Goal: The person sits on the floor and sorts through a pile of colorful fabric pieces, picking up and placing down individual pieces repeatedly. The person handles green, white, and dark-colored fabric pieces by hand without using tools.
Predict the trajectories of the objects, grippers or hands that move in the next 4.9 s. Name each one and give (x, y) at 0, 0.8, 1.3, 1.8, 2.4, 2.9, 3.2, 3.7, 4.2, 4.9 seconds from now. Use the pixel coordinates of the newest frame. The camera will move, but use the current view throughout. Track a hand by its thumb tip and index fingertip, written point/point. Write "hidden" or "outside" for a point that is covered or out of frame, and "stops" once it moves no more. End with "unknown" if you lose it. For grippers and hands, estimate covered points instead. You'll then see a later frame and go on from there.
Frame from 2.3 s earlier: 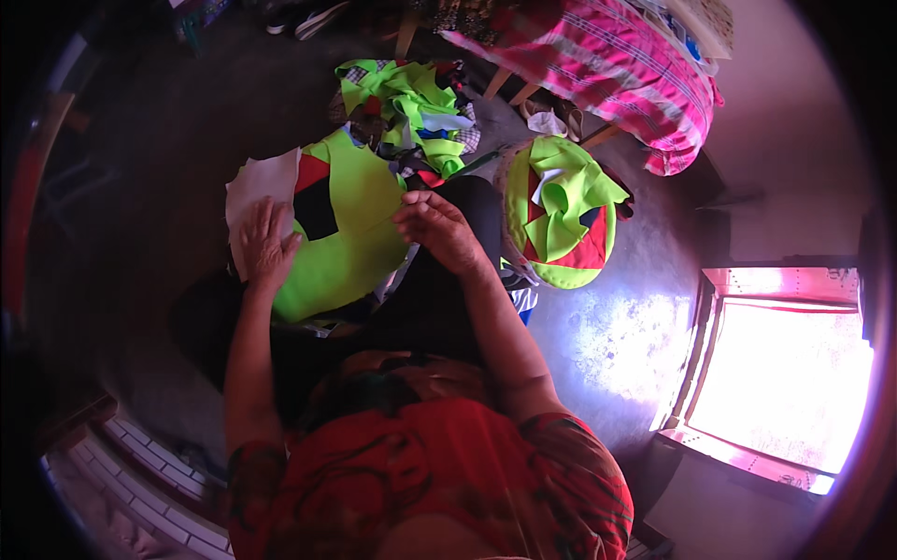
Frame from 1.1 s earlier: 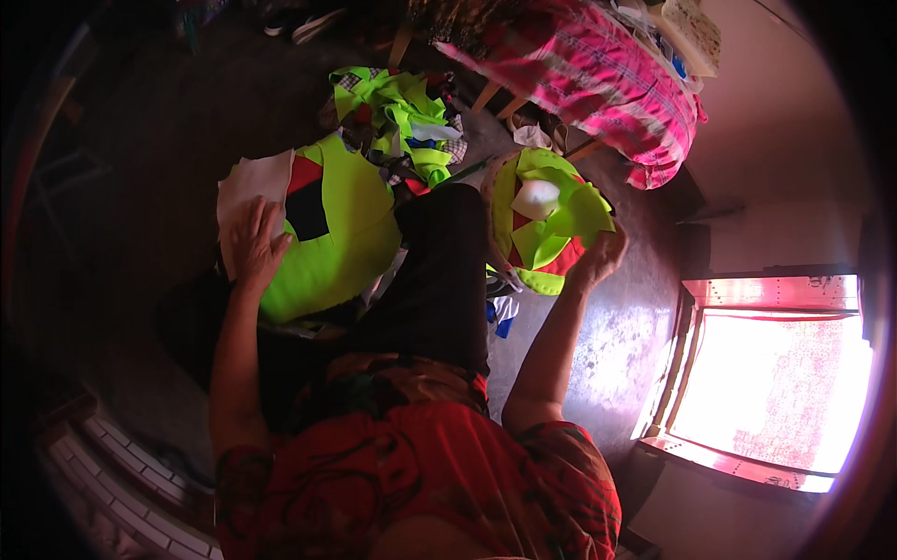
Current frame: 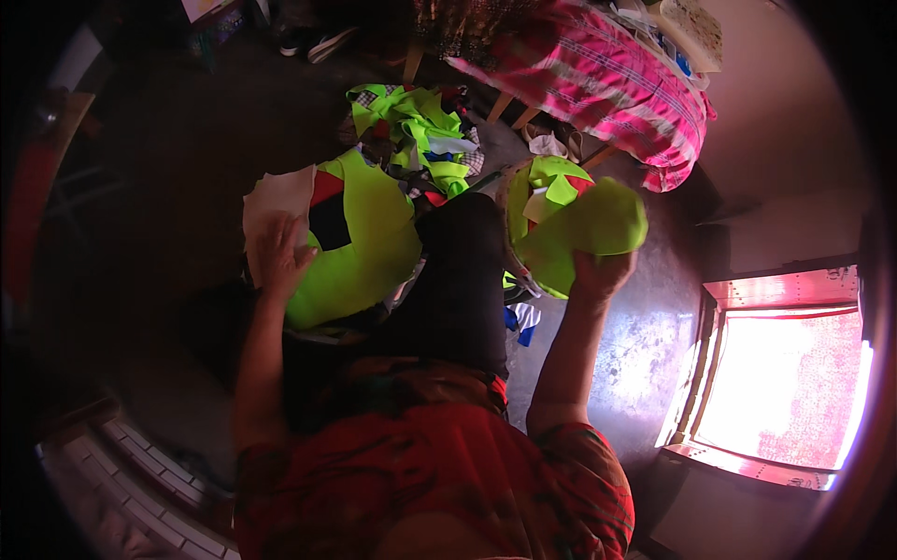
long neon green fabric piece: (589, 227) (494, 255) (488, 256) (476, 259) (459, 254) (462, 260) (439, 250) (397, 258) (384, 257) (402, 242)
left hand: (311, 251)/(298, 219) (416, 281)/(415, 254) (399, 289)/(406, 255) (410, 291)/(408, 254) (408, 290)/(401, 270) (414, 300)/(406, 282) (375, 256)/(367, 251) (304, 231)/(284, 197) (273, 249)/(249, 206) (273, 227)/(257, 164)
right hand: (615, 236)/(612, 198) (421, 308)/(415, 287) (510, 273)/(510, 230) (533, 240)/(525, 218) (524, 211)/(522, 186) (531, 218)/(525, 197) (519, 231)/(510, 209) (416, 291)/(414, 255) (458, 249)/(472, 213) (513, 221)/(538, 205)

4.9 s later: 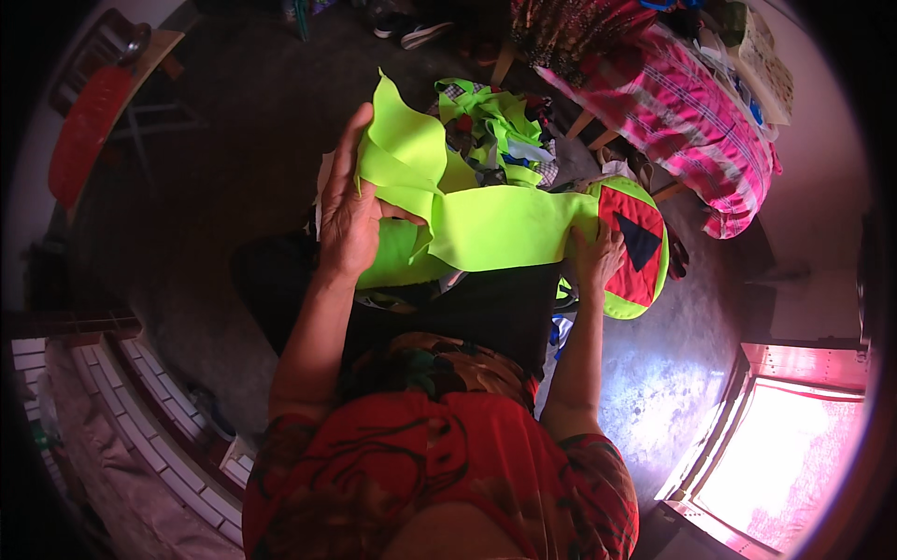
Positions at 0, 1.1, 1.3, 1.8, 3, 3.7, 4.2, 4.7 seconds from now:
long neon green fabric piece: (474, 221) (443, 218) (445, 223) (436, 220) (406, 182) stops
left hand: (368, 165)/(360, 110) (355, 172)/(354, 151) (355, 181)/(354, 155) (339, 191)/(336, 164) (380, 208)/(378, 180) (395, 220)/(394, 186) unknown
right hand: (577, 231)/(603, 222) (556, 217)/(556, 210) (555, 216)/(557, 209) (542, 191)/(541, 180) (409, 224)/(412, 185) (400, 221)/(413, 180) (559, 231)/(595, 203) (591, 240)/(595, 229)

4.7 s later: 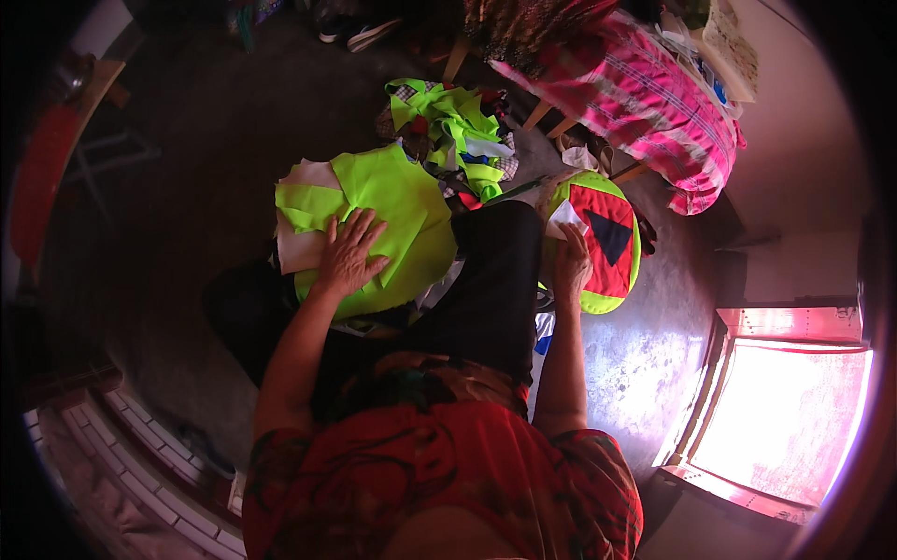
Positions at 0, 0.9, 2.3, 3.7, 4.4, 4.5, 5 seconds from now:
small white fabric square: (563, 220) (408, 272) (323, 248) (296, 259) stops
dark triangular fabric piece: (608, 235) (608, 235) (608, 235) (604, 221) (611, 223) (610, 220) (570, 187)
left hand: (385, 258)/(381, 222) (397, 271)/(397, 251) (321, 249)/(303, 222) (354, 247)/(333, 218) stops
right hand: (561, 238)/(565, 226) (431, 260)/(416, 260) (429, 263)/(414, 258) (601, 234)/(606, 230) (607, 235)/(610, 233) (608, 232)/(610, 232) (589, 181)/(577, 182)

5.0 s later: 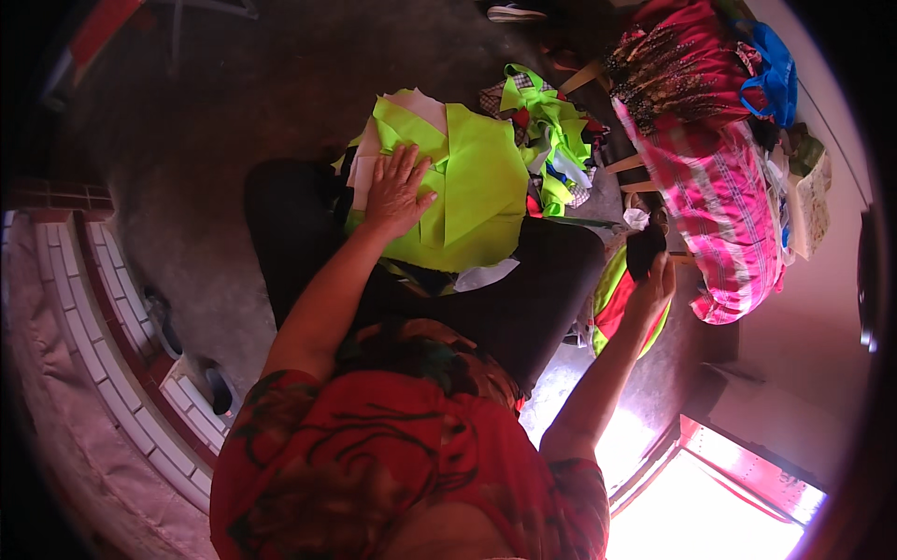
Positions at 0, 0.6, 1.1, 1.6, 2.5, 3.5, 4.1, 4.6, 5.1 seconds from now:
dark triangular fabric piece: (645, 249) (438, 166) (450, 161) (449, 160) (446, 192) stops
bunch of green and grey fabric scraps: (563, 143) (563, 143) (563, 143) (563, 143) (563, 143) (559, 153) (552, 149) (546, 146) (579, 138)
left hand: (431, 196)/(427, 158) (426, 193)/(413, 144) (435, 186)/(441, 163) (442, 181)/(445, 156) (455, 168)/(447, 135) (449, 184)/(434, 157) (448, 187)/(429, 160) (447, 184)/(432, 155) (453, 176)/(445, 142)
right hand: (663, 254)/(652, 248) (436, 205)/(438, 190) (435, 206)/(440, 190) (435, 207)/(438, 191) (572, 154)/(585, 151) (524, 171)/(537, 157) (552, 170)/(583, 154) (529, 166)/(544, 162) (594, 139)/(606, 136)

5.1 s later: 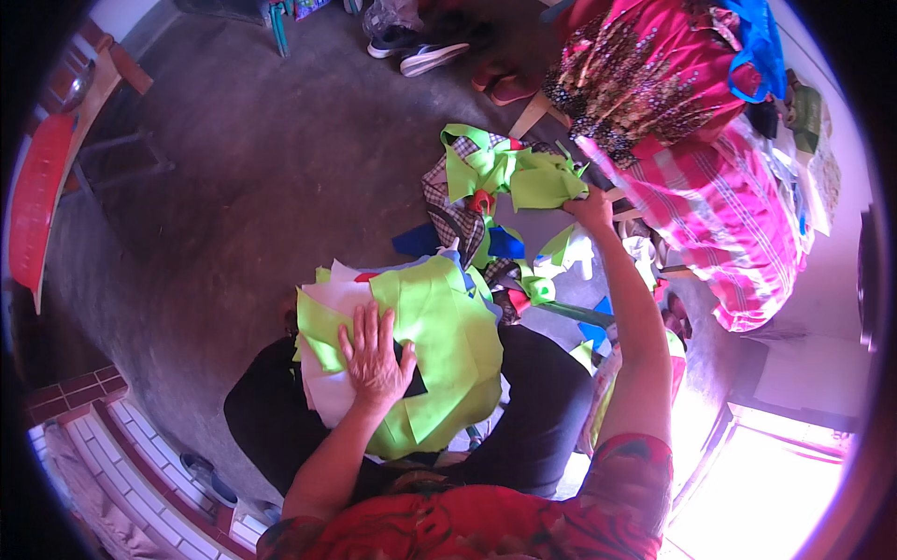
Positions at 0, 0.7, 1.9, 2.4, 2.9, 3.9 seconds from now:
bunch of green and grey fabric scraps: (544, 204) (747, 339) (633, 387) (634, 403) stops
left hand: (408, 347)/(386, 313) (402, 328)/(380, 296) (391, 342)/(383, 316) (392, 346)/(382, 318) (401, 386)/(402, 367) (397, 379)/(400, 363)
right hand: (561, 204)/(574, 190) (774, 366)/(796, 336) (639, 422)/(688, 399) (651, 435)/(682, 414) (671, 409)/(678, 401) (650, 397)/(672, 386)

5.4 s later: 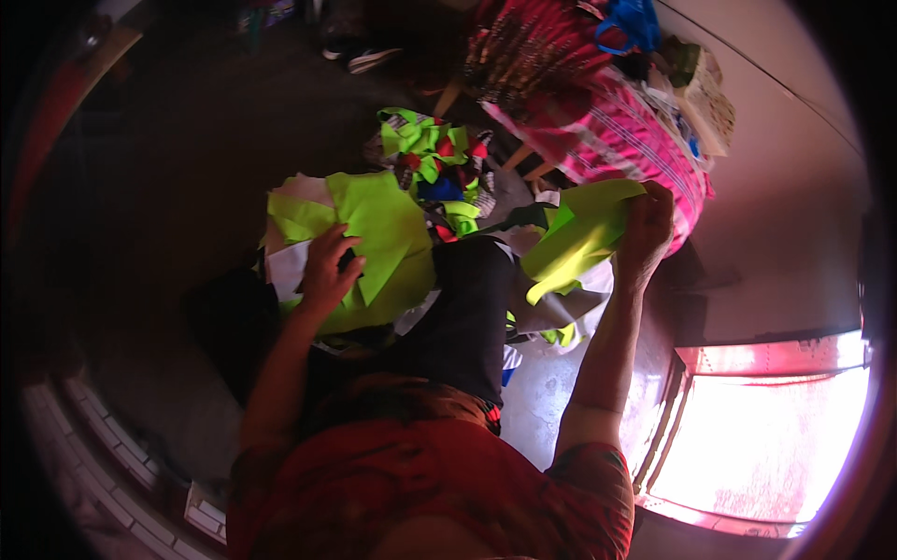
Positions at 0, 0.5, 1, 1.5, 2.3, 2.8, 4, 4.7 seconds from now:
wide neon green fabric piece: (582, 235) (387, 230) (373, 237) (331, 237) (324, 180) (316, 220) stops
left hand: (361, 262)/(357, 241) (340, 247)/(360, 241) (335, 235)/(335, 228) (293, 226)/(289, 223) (263, 182)/(260, 179) (270, 217)/(262, 219) (289, 220)/(274, 234) (288, 227)/(274, 192)
right hand: (637, 194)/(635, 186) (435, 217)/(421, 212) (424, 237)/(412, 234) (371, 256)/(362, 256) (372, 198)/(362, 171) (366, 239)/(357, 229) (371, 224)/(364, 210) (371, 219)/(357, 189)

